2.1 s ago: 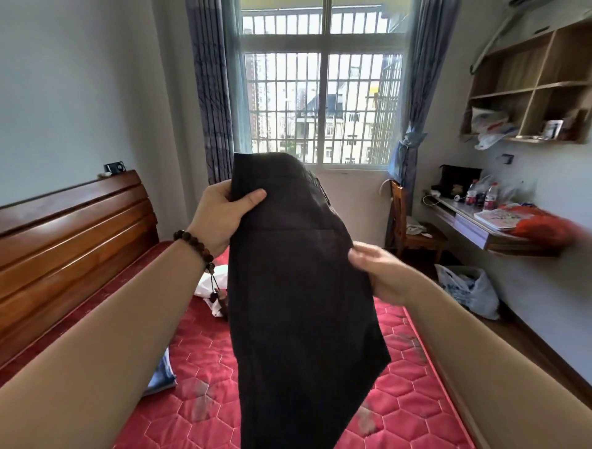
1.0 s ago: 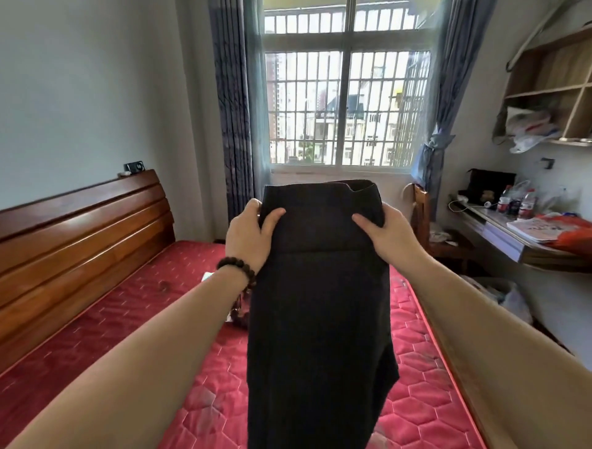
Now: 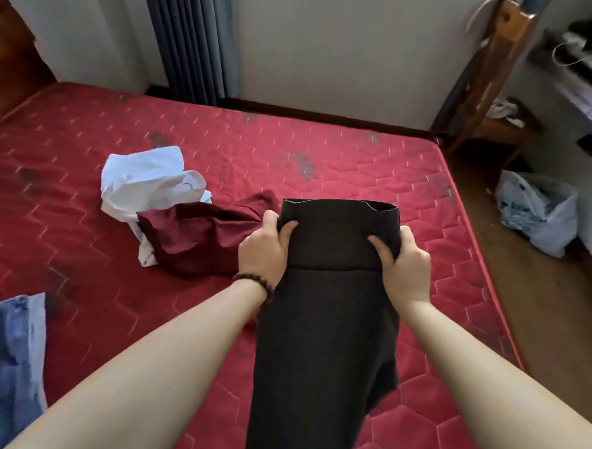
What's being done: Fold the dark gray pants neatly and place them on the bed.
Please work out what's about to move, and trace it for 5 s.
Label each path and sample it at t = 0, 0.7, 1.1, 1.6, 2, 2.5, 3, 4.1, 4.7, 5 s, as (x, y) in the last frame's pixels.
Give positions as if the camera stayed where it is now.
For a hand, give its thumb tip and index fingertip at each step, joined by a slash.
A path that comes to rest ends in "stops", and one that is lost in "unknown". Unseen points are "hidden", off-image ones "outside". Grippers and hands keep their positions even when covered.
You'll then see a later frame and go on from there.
dark gray pants: (328, 333) (314, 330) (327, 320) (325, 323) (330, 313) (331, 313) (326, 317) (326, 347) (326, 347) (318, 356)
left hand: (290, 218)/(273, 223) (293, 261)/(291, 244) (309, 248)/(303, 234) (324, 266)/(322, 246) (310, 277)/(306, 250) (312, 277)/(309, 251) (311, 277)/(304, 254) (322, 300)/(320, 284) (323, 316)/(320, 291) (325, 317)/(319, 293)
right hand: (372, 233)/(386, 238) (336, 265)/(352, 259) (356, 258)/(370, 247) (329, 268)/(333, 252) (315, 241)/(317, 230) (316, 238)/(320, 233) (307, 244)/(308, 237) (328, 298)/(331, 281) (370, 324)/(375, 326) (385, 327)/(387, 335)

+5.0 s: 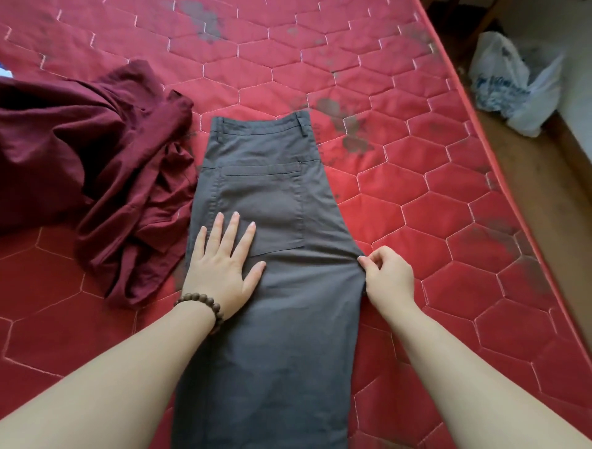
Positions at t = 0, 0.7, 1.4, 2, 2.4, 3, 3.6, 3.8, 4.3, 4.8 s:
dark gray pants: (273, 310) (280, 304) (280, 304) (280, 304) (280, 304) (275, 327) (282, 287) (285, 291) (282, 302) (275, 313)
left hand: (262, 260)/(250, 223) (248, 366)/(239, 320) outside outside outside outside outside/(202, 448) (212, 434)/outside (205, 328)/(210, 328) (217, 279)/(216, 274)
right hand: (362, 255)/(366, 267) (260, 366)/(269, 323) outside outside outside outside (306, 448)/outside (303, 437)/outside (306, 343)/(305, 344) (298, 284)/(301, 279)

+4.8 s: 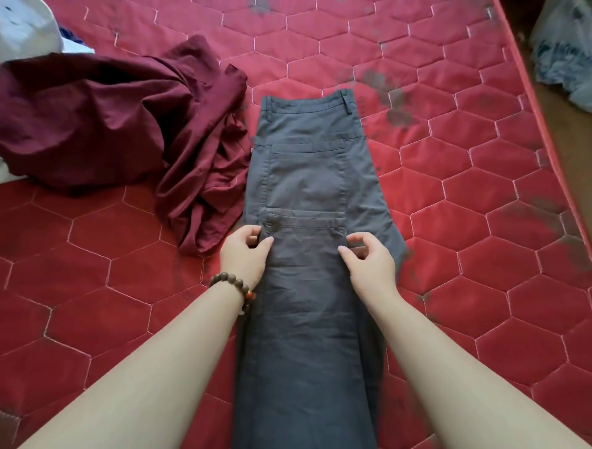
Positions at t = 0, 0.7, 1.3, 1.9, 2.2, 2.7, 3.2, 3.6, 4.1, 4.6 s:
dark gray pants: (310, 278) (311, 274) (313, 259) (315, 235) (315, 236) (318, 241) stops
left hand: (270, 237)/(269, 232) (271, 215)/(262, 211) (263, 181)/(263, 190) (263, 330)/(266, 354) (259, 359)/(265, 371) (293, 370)/(292, 328) (293, 286)/(287, 253) (296, 288)/(278, 248) (302, 291)/(278, 246) (306, 294)/(279, 246)
right hand: (340, 246)/(343, 241) (337, 226)/(342, 228) (335, 182)/(344, 183) (354, 355)/(352, 366) (355, 372)/(368, 388) (298, 368)/(297, 329) (310, 309)/(300, 281) (297, 261)/(282, 237) (294, 159)/(297, 132) (333, 241)/(340, 209)

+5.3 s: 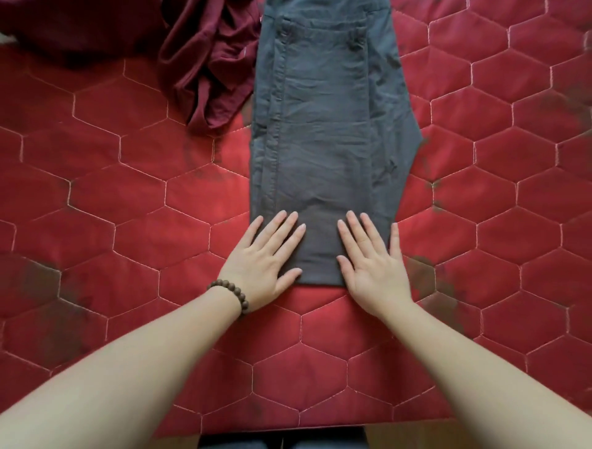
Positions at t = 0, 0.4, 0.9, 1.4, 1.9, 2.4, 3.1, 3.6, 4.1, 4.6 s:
dark gray pants: (328, 139) (328, 139) (329, 171) (335, 129) (329, 111) (328, 87) stops
left hand: (297, 267)/(298, 227) (241, 182)/(276, 169) (275, 186)/(293, 183) (288, 128)/(287, 141) (263, 81)/(262, 96) (317, 134)/(316, 107) (326, 145)/(320, 104) stops
right hand: (340, 257)/(342, 223) (411, 199)/(388, 166) (393, 201)/(368, 197) (379, 136)/(373, 141) (375, 78)/(369, 85) (323, 135)/(317, 108) (320, 97)/(305, 73) (278, 75)/(256, 59) (323, 100)/(312, 73) (354, 119)/(366, 83)

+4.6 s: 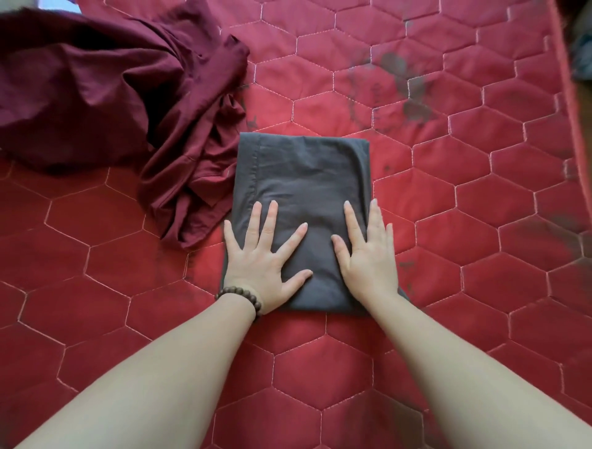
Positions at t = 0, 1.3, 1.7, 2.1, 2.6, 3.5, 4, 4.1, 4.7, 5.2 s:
dark gray pants: (305, 222) (270, 351) (59, 396) outside outside outside stops
left hand: (308, 267)/(301, 222) (233, 361)/(210, 305) (5, 422)/outside outside outside outside outside outside outside outside
right hand: (336, 238)/(349, 204) (310, 339)/(317, 296) (116, 380)/(122, 324) outside outside outside outside outside outside outside

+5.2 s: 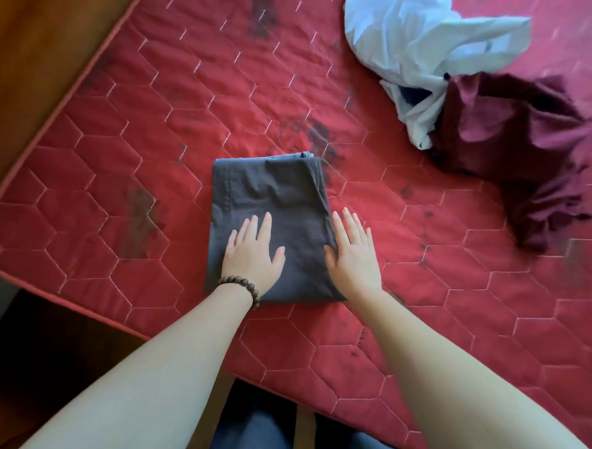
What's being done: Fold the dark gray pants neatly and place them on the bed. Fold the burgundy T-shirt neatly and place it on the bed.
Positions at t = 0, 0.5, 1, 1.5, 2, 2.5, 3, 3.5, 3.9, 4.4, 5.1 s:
burgundy T-shirt: (513, 144) (513, 144) (513, 144) (513, 144) (527, 157) outside outside hidden hidden hidden hidden
left hand: (280, 244)/(264, 211) (516, 263)/(493, 216) outside/(587, 220) (538, 247)/(546, 215) (561, 258)/(560, 247) outside unknown
right hand: (329, 244)/(337, 212) (580, 296)/(587, 258) outside (543, 249)/(561, 207) (588, 253)/(578, 251) outside unknown

